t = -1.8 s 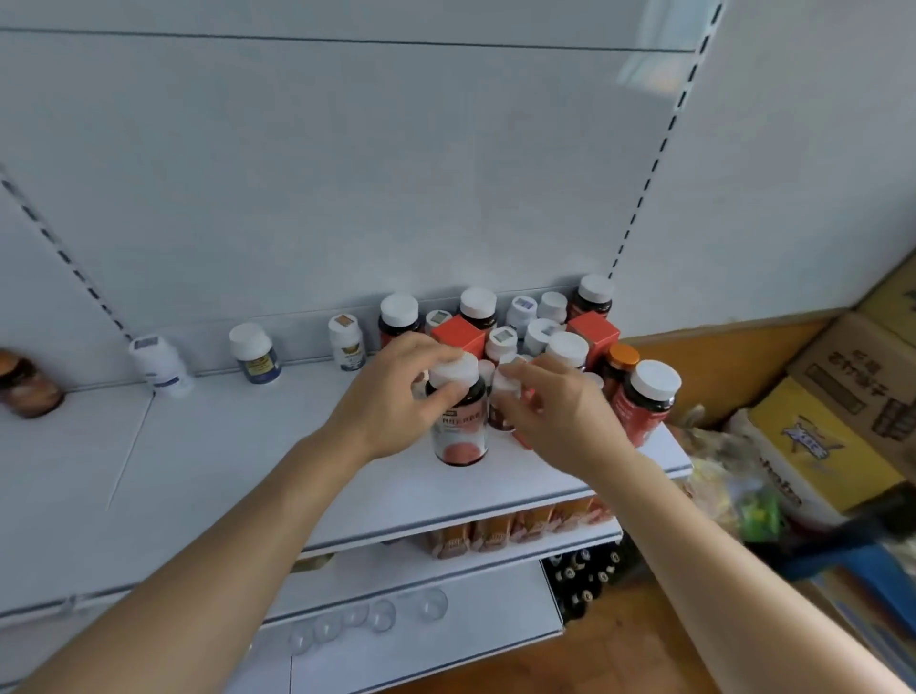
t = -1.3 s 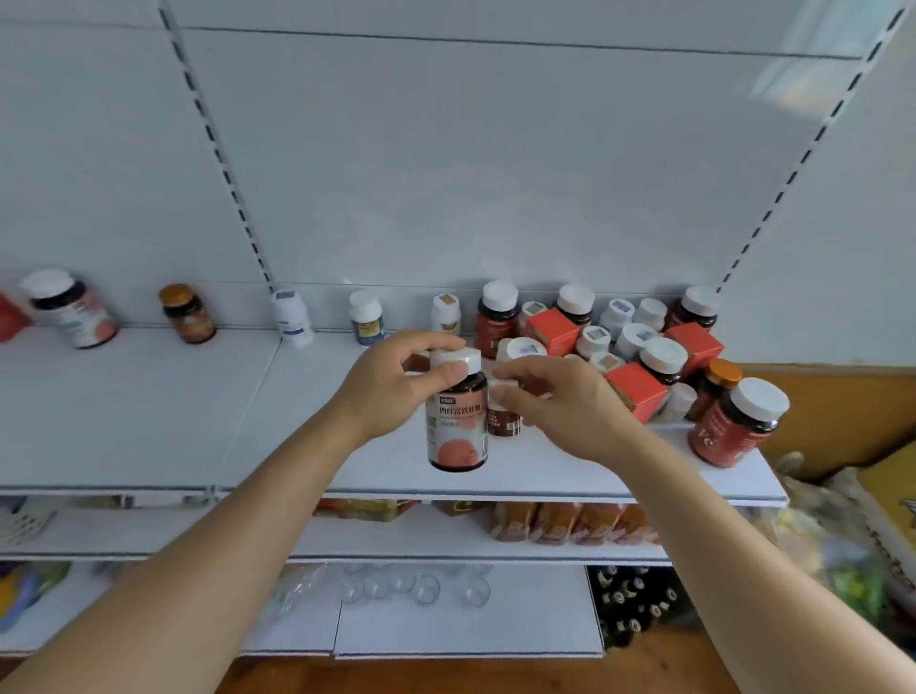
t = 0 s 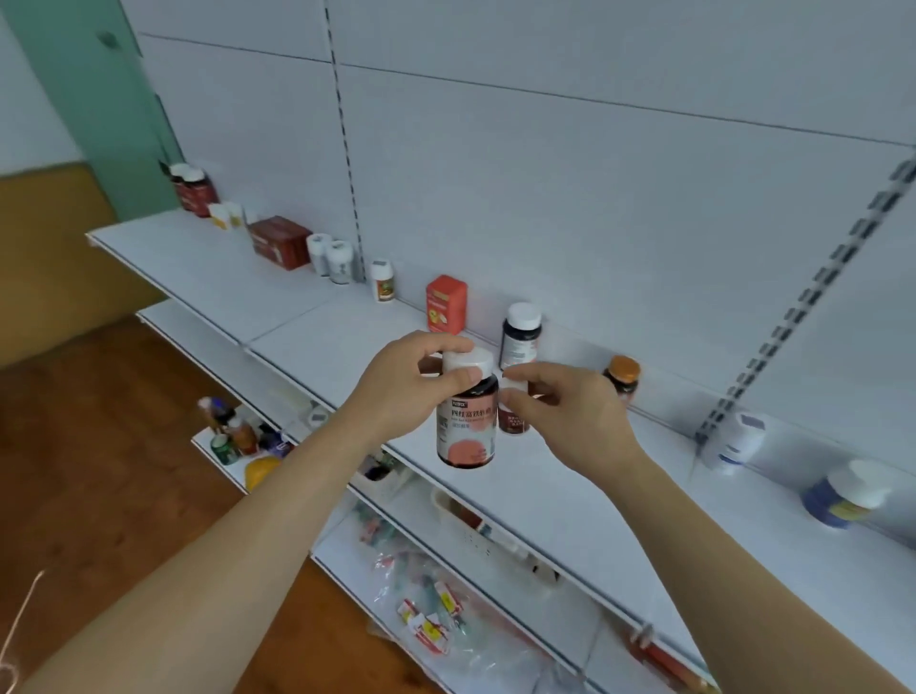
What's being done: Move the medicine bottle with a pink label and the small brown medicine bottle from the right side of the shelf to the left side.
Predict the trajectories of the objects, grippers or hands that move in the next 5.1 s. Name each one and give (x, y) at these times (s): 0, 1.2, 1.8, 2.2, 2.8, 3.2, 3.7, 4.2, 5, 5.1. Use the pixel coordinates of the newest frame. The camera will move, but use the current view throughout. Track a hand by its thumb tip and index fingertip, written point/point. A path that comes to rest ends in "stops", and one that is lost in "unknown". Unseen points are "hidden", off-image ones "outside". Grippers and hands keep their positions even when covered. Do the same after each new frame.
dark medicine bottle with pink label: (467, 411) (555, 352) stops
small brown medicine bottle with white cap: (512, 408) (571, 345) (570, 340) (484, 311) (224, 267) (186, 224) (160, 195) (172, 182) (209, 189) (210, 189)
left hand: (477, 370)/(476, 346) (555, 341)/(562, 324) (554, 347)/(558, 322) (485, 317)/(485, 301) (254, 280)/(264, 273) (202, 247)/(205, 232) (175, 220)/(181, 208) (188, 205)/(199, 203) (219, 201)/(230, 205) (216, 200)/(229, 206)
right hand: (505, 391)/(507, 372) (587, 382)/(585, 382) (579, 370)/(576, 361) (510, 333)/(514, 323) (290, 292)/(295, 282) (235, 243)/(238, 237) (204, 217)/(209, 212) (227, 218)/(222, 220) (257, 223)/(257, 224) (260, 224)/(258, 224)

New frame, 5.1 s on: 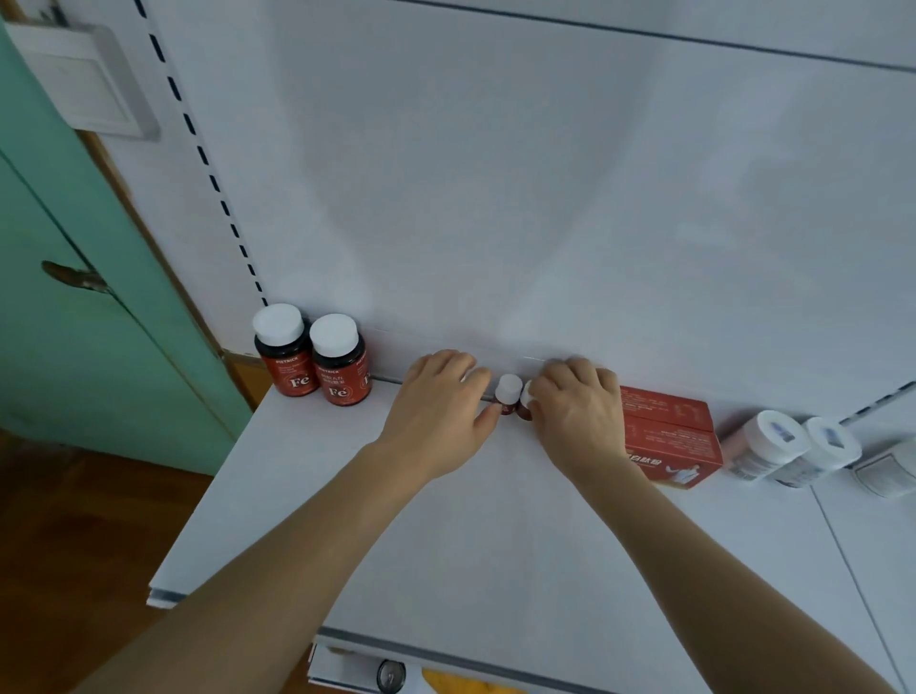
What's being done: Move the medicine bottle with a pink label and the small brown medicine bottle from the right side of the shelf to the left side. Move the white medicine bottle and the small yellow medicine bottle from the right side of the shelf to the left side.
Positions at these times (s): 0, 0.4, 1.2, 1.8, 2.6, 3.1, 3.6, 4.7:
left hand: (492, 402)/(474, 387) (504, 400)/(493, 382) outside outside outside outside outside outside
right hand: (546, 402)/(547, 406) (569, 415)/(573, 411) outside outside outside outside outside outside

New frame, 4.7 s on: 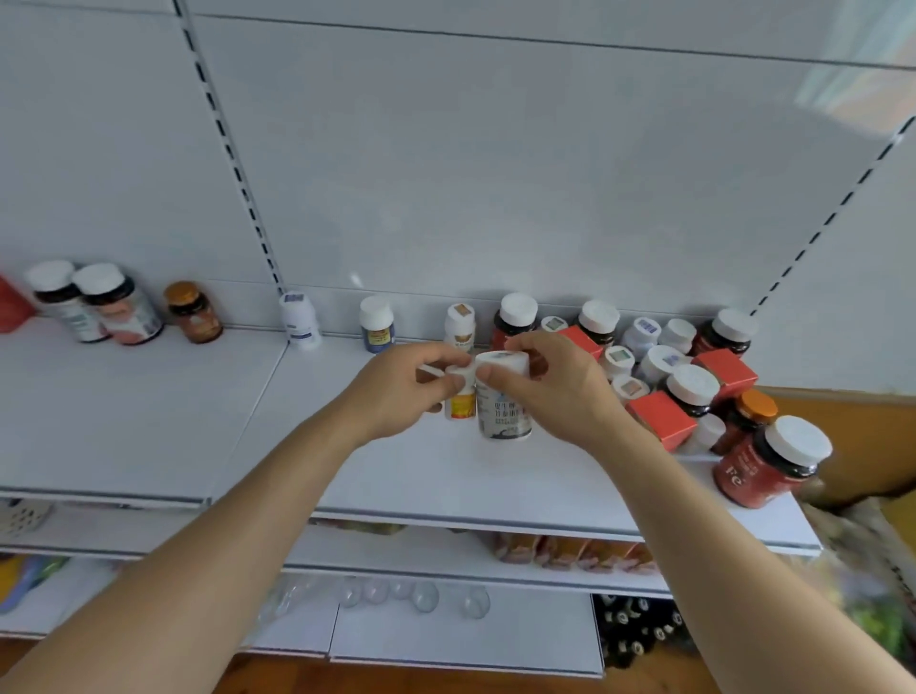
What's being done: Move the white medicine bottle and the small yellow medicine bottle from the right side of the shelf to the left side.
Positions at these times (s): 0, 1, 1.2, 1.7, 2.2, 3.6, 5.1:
white medicine bottle: (502, 395) (28, 463) outside outside outside outside outside
small yellow medicine bottle: (459, 392) outside outside outside outside outside outside
left hand: (461, 376)/(472, 358) outside outside outside outside outside outside
right hand: (484, 365)/(503, 345) outside outside outside outside outside outside

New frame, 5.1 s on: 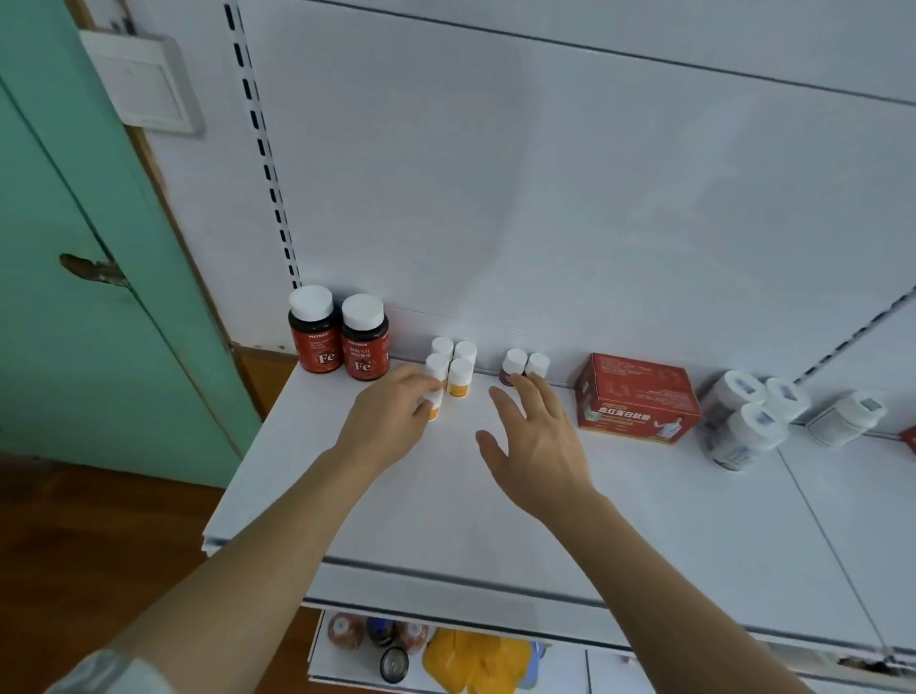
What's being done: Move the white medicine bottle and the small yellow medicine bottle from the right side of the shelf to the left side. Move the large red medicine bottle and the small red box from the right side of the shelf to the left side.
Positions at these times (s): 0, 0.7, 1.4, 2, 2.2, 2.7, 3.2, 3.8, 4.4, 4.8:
left hand: (425, 402)/(436, 383) (423, 401)/(439, 380) (653, 457)/(639, 410) outside outside outside outside outside outside outside
right hand: (485, 433)/(503, 394) (485, 422)/(503, 386) (689, 496)/(720, 459) outside outside outside outside outside outside outside

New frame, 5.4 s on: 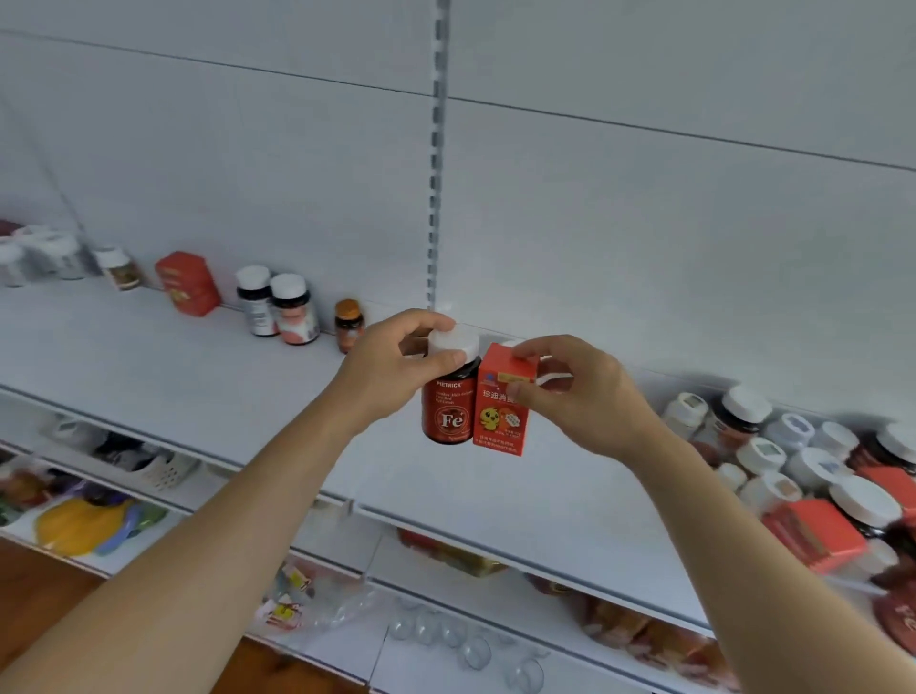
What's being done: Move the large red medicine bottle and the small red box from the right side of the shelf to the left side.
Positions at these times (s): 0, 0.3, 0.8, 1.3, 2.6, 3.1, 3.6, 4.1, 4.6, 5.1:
large red Fe medicine bottle: (449, 388) (245, 387) outside outside (82, 260) (78, 256) (59, 252) outside outside outside
small red box: (504, 401) (313, 396) (62, 349) outside (209, 287) stops
left hand: (462, 353)/(457, 327) (255, 354)/(251, 320) outside outside (111, 257)/(117, 238) (111, 255)/(119, 235) (97, 252)/(103, 232) outside outside outside
right hand: (510, 385)/(515, 354) (314, 379)/(313, 345) (53, 338)/(48, 305) outside (208, 292)/(215, 270) (210, 292)/(215, 274) (199, 287)/(206, 269) (11, 258)/(41, 222) outside outside

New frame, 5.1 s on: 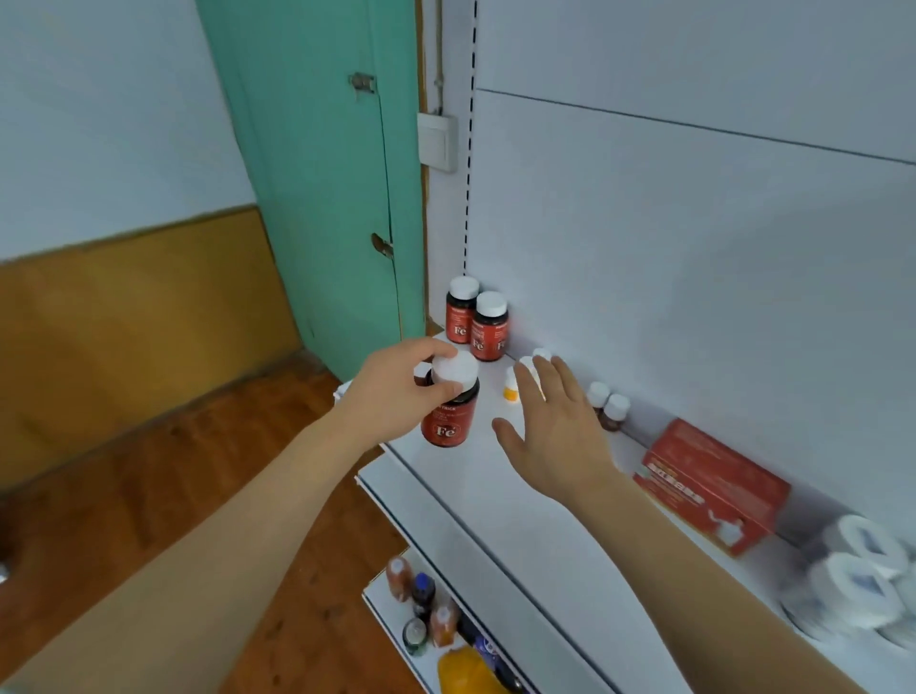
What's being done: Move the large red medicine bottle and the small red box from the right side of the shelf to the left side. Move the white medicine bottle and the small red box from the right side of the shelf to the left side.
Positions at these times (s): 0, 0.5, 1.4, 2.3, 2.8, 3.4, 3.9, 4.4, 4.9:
large red Fe medicine bottle: (449, 399) (407, 305) (400, 290) (404, 307) hidden hidden hidden hidden hidden
left hand: (456, 382)/(454, 348) (423, 311)/(432, 288) (430, 307)/(445, 287) (598, 477)/(628, 429) outside unknown
right hand: (498, 421)/(525, 372) (461, 354)/(495, 322) (448, 346)/(487, 327) (573, 520)/(665, 522) unknown

